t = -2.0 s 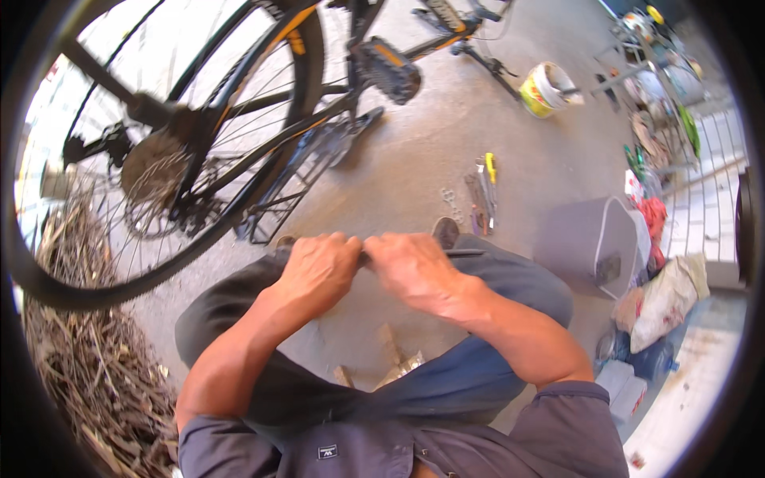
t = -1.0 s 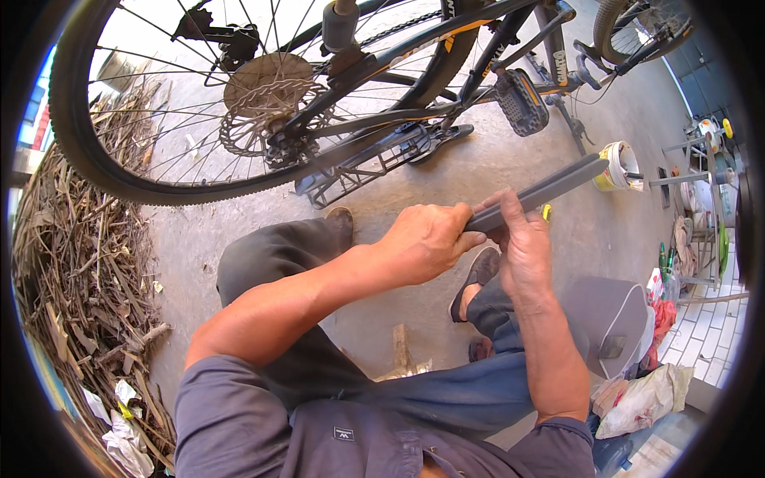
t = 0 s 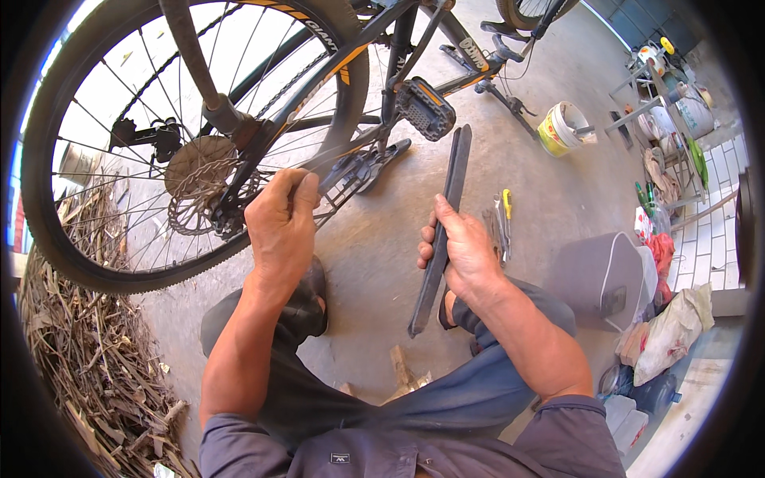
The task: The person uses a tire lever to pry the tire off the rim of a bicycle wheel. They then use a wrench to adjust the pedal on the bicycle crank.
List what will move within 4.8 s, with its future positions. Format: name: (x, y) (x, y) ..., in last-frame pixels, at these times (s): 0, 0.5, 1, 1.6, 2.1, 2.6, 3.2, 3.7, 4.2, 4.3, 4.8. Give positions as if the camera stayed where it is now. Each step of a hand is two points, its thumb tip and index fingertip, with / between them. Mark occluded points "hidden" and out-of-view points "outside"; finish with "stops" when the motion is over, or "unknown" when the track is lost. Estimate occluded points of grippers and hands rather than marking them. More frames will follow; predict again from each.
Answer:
pair of long dark metal tire levers: (443, 231) (446, 229) (447, 232) (447, 239) (441, 244) (439, 246) (432, 255) (402, 264) (378, 265) (370, 260) (351, 257)
left hand: (310, 177)/(311, 182) (322, 182)/(319, 186) (329, 186)/(324, 190) (359, 232)/(346, 225) (359, 236)/(346, 228) (362, 237)/(348, 231) (361, 240)/(349, 230) (381, 218)/(381, 230) (353, 203)/(360, 213) (336, 194)/(345, 204) (311, 177)/(325, 193)
right hand: (441, 195)/(434, 221) (442, 197)/(438, 224) (440, 201)/(438, 226) (438, 210)/(437, 232) (428, 216)/(431, 238) (424, 221)/(429, 241) (414, 231)/(419, 252) (378, 255)/(383, 274) (369, 267)/(373, 286) (369, 264)/(371, 287) (366, 268)/(361, 300)

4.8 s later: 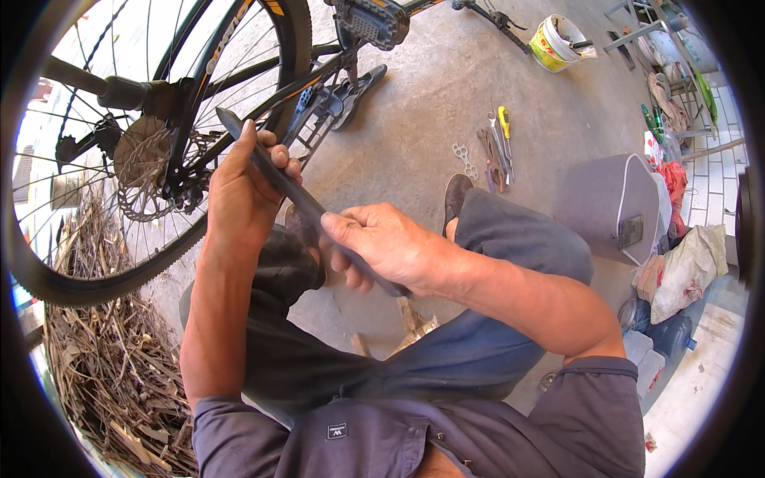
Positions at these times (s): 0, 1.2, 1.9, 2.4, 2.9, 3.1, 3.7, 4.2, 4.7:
left hand: (248, 126)/(269, 139) (259, 134)/(273, 143) (264, 135)/(278, 141) (265, 136)/(278, 143) (267, 137)/(281, 144) (267, 138)/(281, 143) (273, 141)/(283, 145) (275, 142)/(288, 143) (279, 141)/(291, 145)
right hand: (326, 215)/(331, 253) (326, 222)/(340, 255) (327, 222)/(341, 257) stops

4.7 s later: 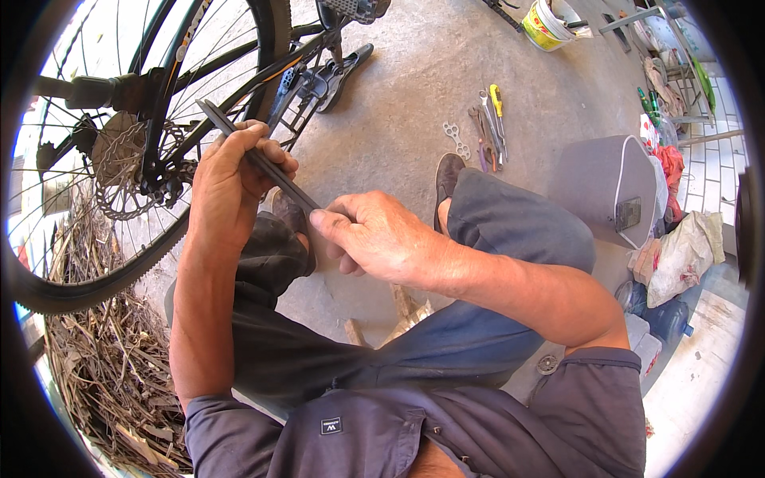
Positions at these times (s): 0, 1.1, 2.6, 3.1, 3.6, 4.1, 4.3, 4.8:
pair of long dark metal tire levers: (295, 195) (299, 196) (418, 97) (394, 133) (395, 136) (391, 138) (390, 138) (383, 138)
left hand: (254, 126)/(268, 129) (251, 123)/(267, 129) (262, 133)/(255, 118) (285, 158)/(271, 133) (288, 173)/(274, 139) (286, 179)/(274, 141) (298, 166)/(271, 146) (288, 148)/(273, 124)

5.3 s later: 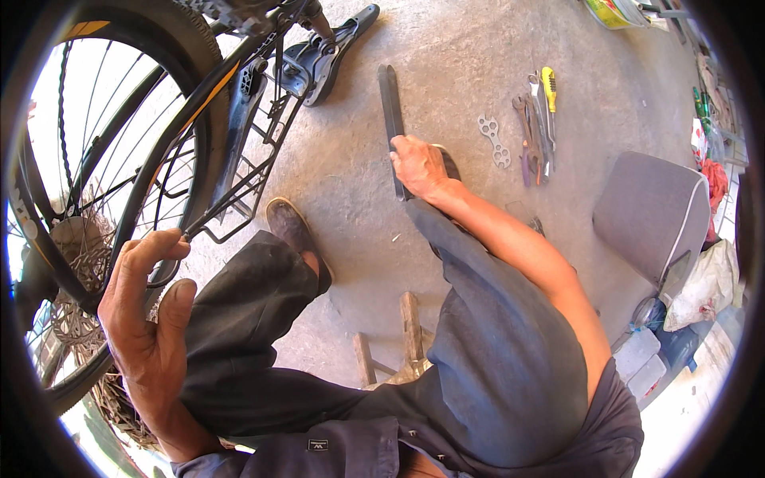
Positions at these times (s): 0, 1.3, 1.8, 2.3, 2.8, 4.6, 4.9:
pair of long dark metal tire levers: (394, 131) (399, 131) (400, 130) (403, 130) (410, 124) stops
dark double open-ended wrench: (534, 127) (534, 127) (534, 127) (534, 127) (534, 127) (450, 55) (367, 26)
left hand: (190, 280)/(171, 235) (192, 305)/(173, 253) (198, 309)/(175, 255) (198, 308)/(178, 257) (183, 310)/(177, 259) (201, 325)/(174, 271) (194, 336)/(177, 280)
right hand: (394, 155)/(400, 150) (394, 167)/(397, 149) (394, 163)/(393, 142) (390, 168)/(398, 146) (414, 137)/(424, 132) (468, 41)/(471, 46) (385, 20)/(388, 20)

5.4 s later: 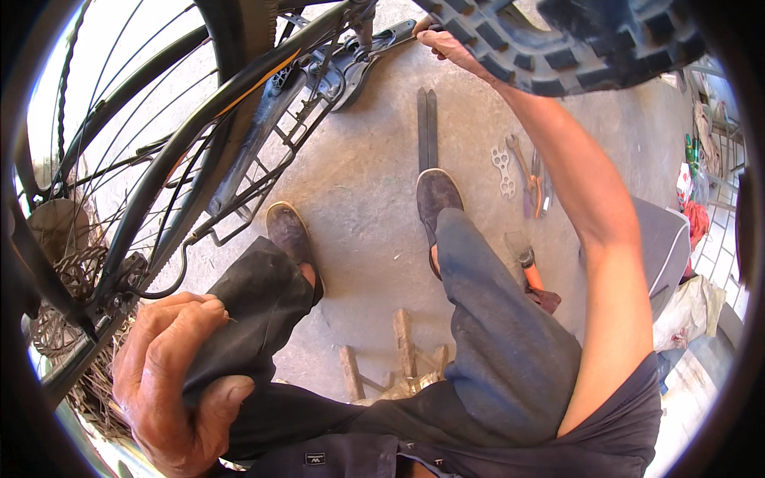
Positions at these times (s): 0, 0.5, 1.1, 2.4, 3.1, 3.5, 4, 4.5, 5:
dark double open-ended wrench: (404, 39) (393, 43) (413, 51) (490, 93) (489, 178) stops
rusty open-ended wrench: (521, 161) (521, 161) (521, 161) (521, 161) (521, 161) (521, 161) (522, 163) (519, 162) (489, 101)
left hand: (253, 387)/(207, 313) (285, 380)/(237, 308) (297, 390)/(243, 317) (308, 376)/(257, 305) (305, 366)/(283, 308) (299, 357)/(289, 304) (296, 364)/(282, 309) (286, 371)/(247, 305) (300, 403)/(242, 332)
right hand: (426, 40)/(418, 36) (404, 36)/(403, 33) (435, 45)/(434, 45) (475, 83)/(478, 94) (475, 179)/(483, 181) (476, 181)/(483, 182) (519, 171)/(528, 168) (519, 175)/(527, 170) (501, 105)/(504, 106)

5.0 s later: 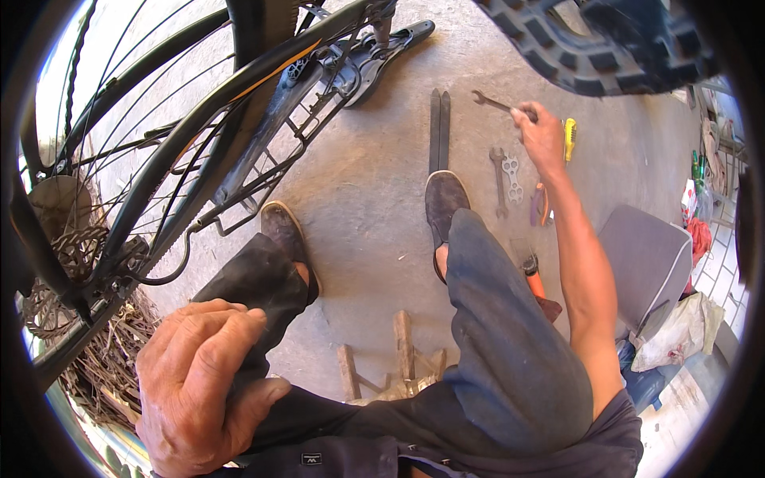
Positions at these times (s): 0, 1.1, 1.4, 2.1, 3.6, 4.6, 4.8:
rusty open-ended wrench: (503, 106) (402, 47) (411, 47) (408, 45) (424, 52) (419, 75) (416, 80)
left hand: (303, 396)/(248, 320) (310, 401)/(260, 323) (308, 400)/(260, 324) (313, 400)/(275, 327) (324, 402)/(287, 329) (331, 404)/(290, 331) (334, 404)/(292, 332)
right hand: (515, 112)/(517, 112) (418, 39)/(414, 32) (429, 40)/(429, 34) (430, 41)/(427, 34) (445, 54)/(445, 51) (431, 82)/(429, 83) (424, 87)/(422, 88)

